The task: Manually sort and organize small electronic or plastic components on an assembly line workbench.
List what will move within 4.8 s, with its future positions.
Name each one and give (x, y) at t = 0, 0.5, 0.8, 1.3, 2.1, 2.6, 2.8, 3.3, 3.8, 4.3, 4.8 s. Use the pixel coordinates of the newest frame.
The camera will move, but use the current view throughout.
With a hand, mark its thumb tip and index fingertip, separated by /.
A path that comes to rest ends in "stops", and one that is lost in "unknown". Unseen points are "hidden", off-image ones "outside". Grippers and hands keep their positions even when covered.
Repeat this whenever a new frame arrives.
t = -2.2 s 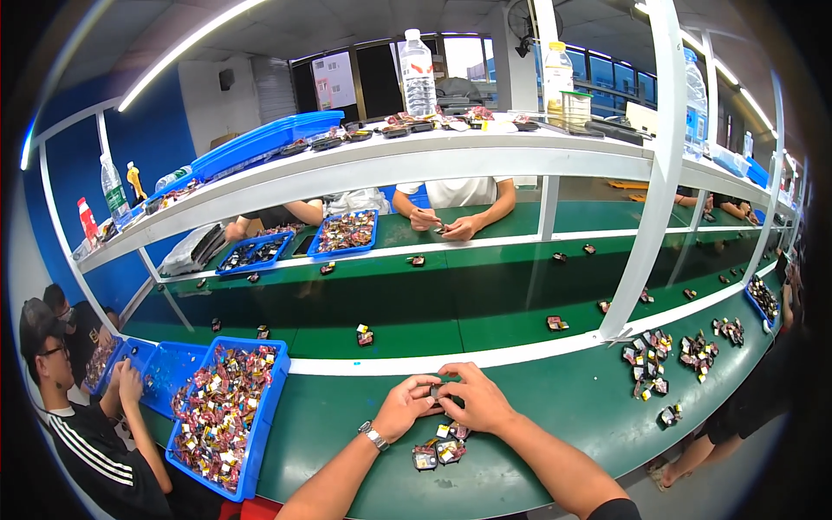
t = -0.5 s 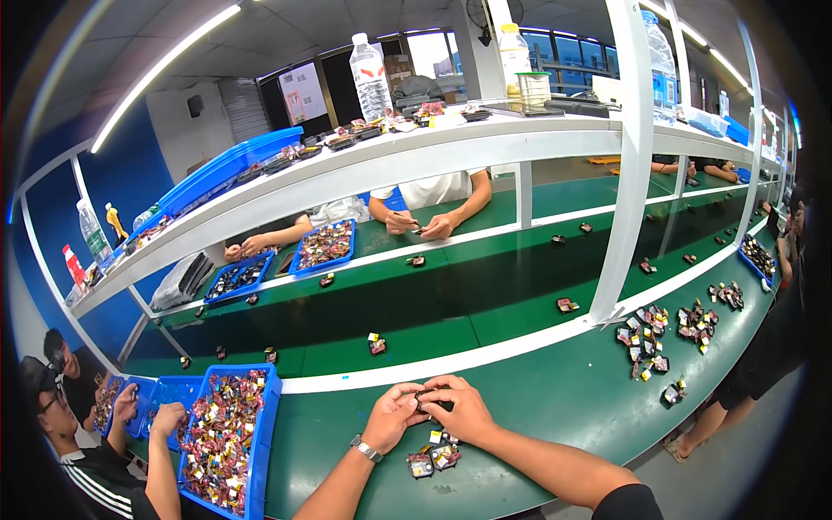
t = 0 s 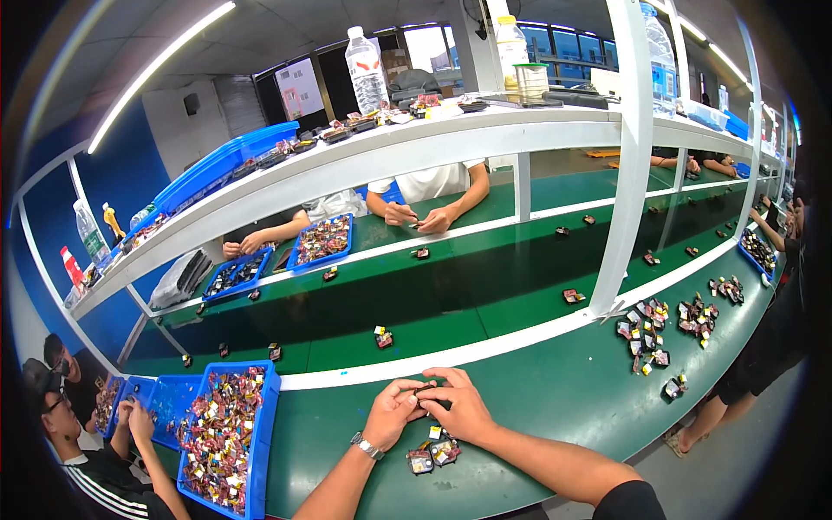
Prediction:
small black component with red wires: (424, 393) (422, 391) (422, 389) (415, 389) (415, 396) (414, 391) (415, 393) (411, 390) (487, 308) (499, 306) (499, 306)
small black component with red wires: (383, 338) (383, 338) (383, 338) (383, 338) (383, 338) (383, 338) (383, 338) (383, 338) (383, 338) (484, 326) (323, 414)
right hand: (425, 404)/(419, 395) (427, 404)/(422, 394) (426, 404)/(420, 395) (425, 398)/(422, 389) (430, 397)/(426, 390) (428, 398)/(423, 390) (428, 395)/(424, 387) (430, 388)/(427, 378) (493, 299)/(499, 290) (434, 328)/(448, 312) (432, 403)/(424, 373)

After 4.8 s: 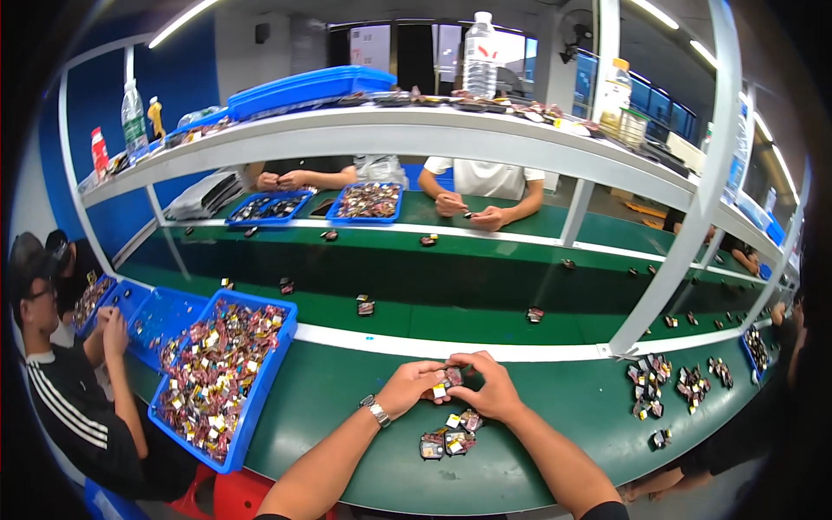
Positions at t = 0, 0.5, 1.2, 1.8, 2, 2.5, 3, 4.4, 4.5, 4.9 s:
small black component with red wires: (449, 380) (414, 366) (424, 365) (445, 372) (455, 372) (464, 369) stops
right hand: (452, 390)/(454, 359) (458, 383)/(451, 360) (451, 386)/(450, 378) (451, 385)/(450, 378) (449, 388)/(450, 382) (446, 384)/(445, 376) (443, 384)/(439, 374) stops

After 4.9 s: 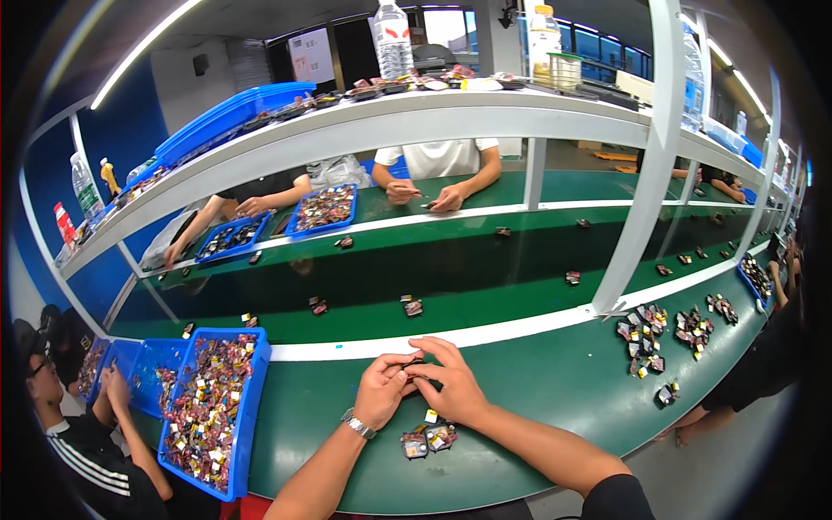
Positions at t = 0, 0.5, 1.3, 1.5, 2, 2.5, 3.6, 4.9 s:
small black component with red wires: (415, 367) (419, 369) (411, 370) (410, 373) (409, 372) (407, 373) (570, 282) (570, 282)
small black component with red wires: (412, 307) (412, 307) (412, 307) (412, 307) (412, 307) (412, 307) (471, 301) (406, 390)
left hand: (404, 372)/(407, 360) (402, 376)/(404, 363) (410, 372)/(413, 357) (412, 372)/(415, 357) (411, 371)/(415, 358) (413, 369)/(417, 359) (426, 370)/(431, 359) (416, 379)/(427, 369)
right hand: (417, 381)/(410, 371) (419, 383)/(416, 373) (423, 373)/(420, 366) (425, 374)/(422, 368) (424, 377)/(421, 369) (422, 375)/(420, 368) (475, 304)/(497, 285) (438, 398)/(420, 375)

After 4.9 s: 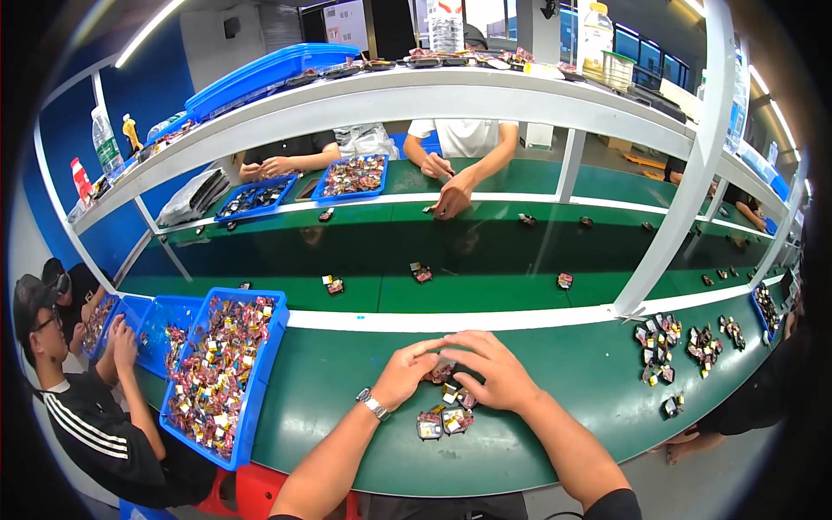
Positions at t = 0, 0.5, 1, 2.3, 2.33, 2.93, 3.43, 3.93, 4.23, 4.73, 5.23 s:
small black component with red wires: (442, 369) (448, 362) (481, 367) (460, 364) (459, 364) (455, 364) (448, 359) (450, 361) (450, 363) (440, 367) (478, 362)

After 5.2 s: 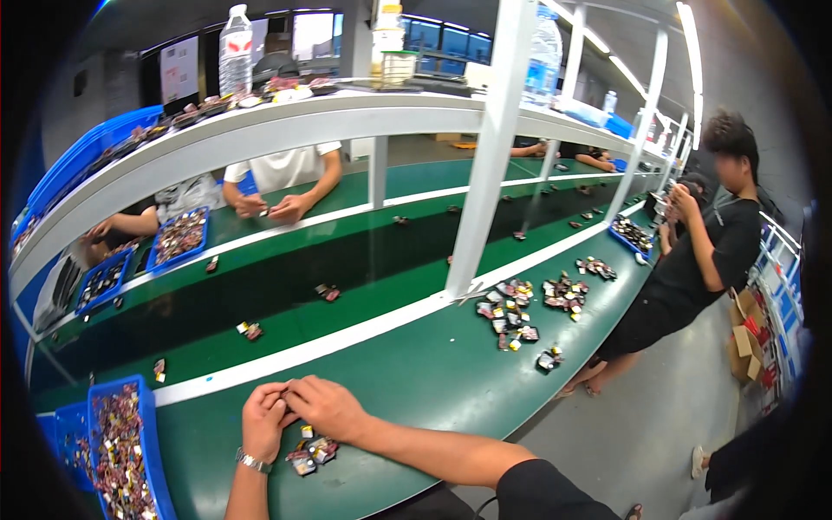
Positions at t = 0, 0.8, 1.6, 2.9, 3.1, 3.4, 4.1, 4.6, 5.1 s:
small black component with red wires: (287, 396) (373, 290) (422, 262) stops
small black component with red wires: (328, 292) (328, 292) (354, 285) (284, 392) stops
left hand: (281, 403)/(283, 388) (280, 399)/(281, 386) (287, 397)/(293, 391) (290, 395)/(294, 376) (289, 396)/(295, 376) (294, 399)/(300, 379) (296, 401)/(300, 382) (288, 397)/(294, 383) (286, 395)/(292, 382)
right hand: (299, 409)/(291, 397) (361, 301)/(366, 291) (344, 296)/(359, 273) (322, 398)/(299, 397) (321, 398)/(304, 397) (310, 400)/(303, 395) (306, 403)/(302, 396) (299, 404)/(295, 396) (296, 403)/(289, 395)

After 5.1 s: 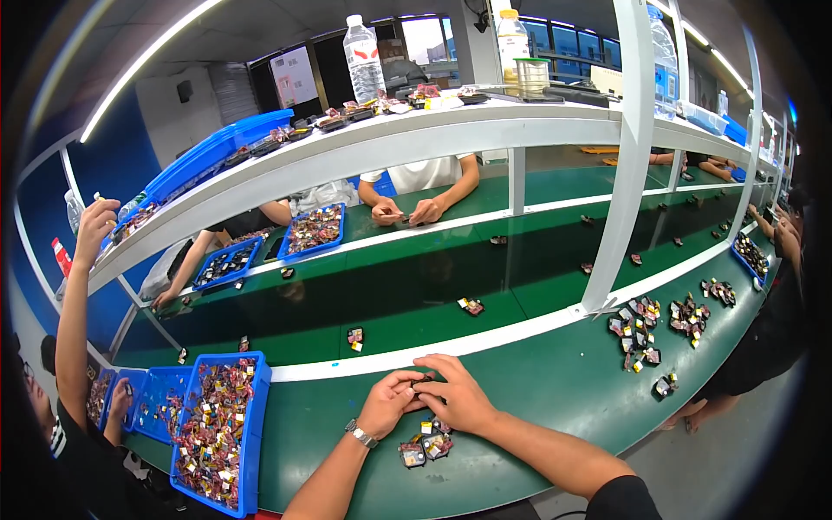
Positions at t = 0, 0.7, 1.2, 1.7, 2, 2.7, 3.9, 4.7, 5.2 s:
small black component with red wires: (421, 387) (420, 382) (422, 383) (420, 378) (418, 381) (420, 380) (358, 335) (382, 331) (382, 331)
small black component with yellow tag: (471, 305) (471, 305) (471, 305) (471, 305) (471, 305) (471, 305) (533, 289) (512, 324) (502, 337)
small black component with yellow tag: (355, 338) (355, 338) (355, 338) (355, 338) (355, 338) (355, 338) (355, 338) (457, 318) (459, 347)
left hand: (413, 388)/(421, 376) (410, 388)/(416, 375) (411, 390)/(420, 376) (410, 384)/(416, 370) (415, 383)/(421, 370) (414, 383)/(419, 370) (352, 334)/(353, 327) (437, 330)/(418, 317) (441, 354)/(436, 338)
right hand: (423, 396)/(418, 388) (424, 397)/(416, 389) (427, 395)/(422, 388) (425, 395)/(415, 384) (429, 390)/(423, 382) (431, 390)/(425, 382) (519, 303)/(533, 283) (489, 334)/(501, 315) (480, 349)/(488, 323)

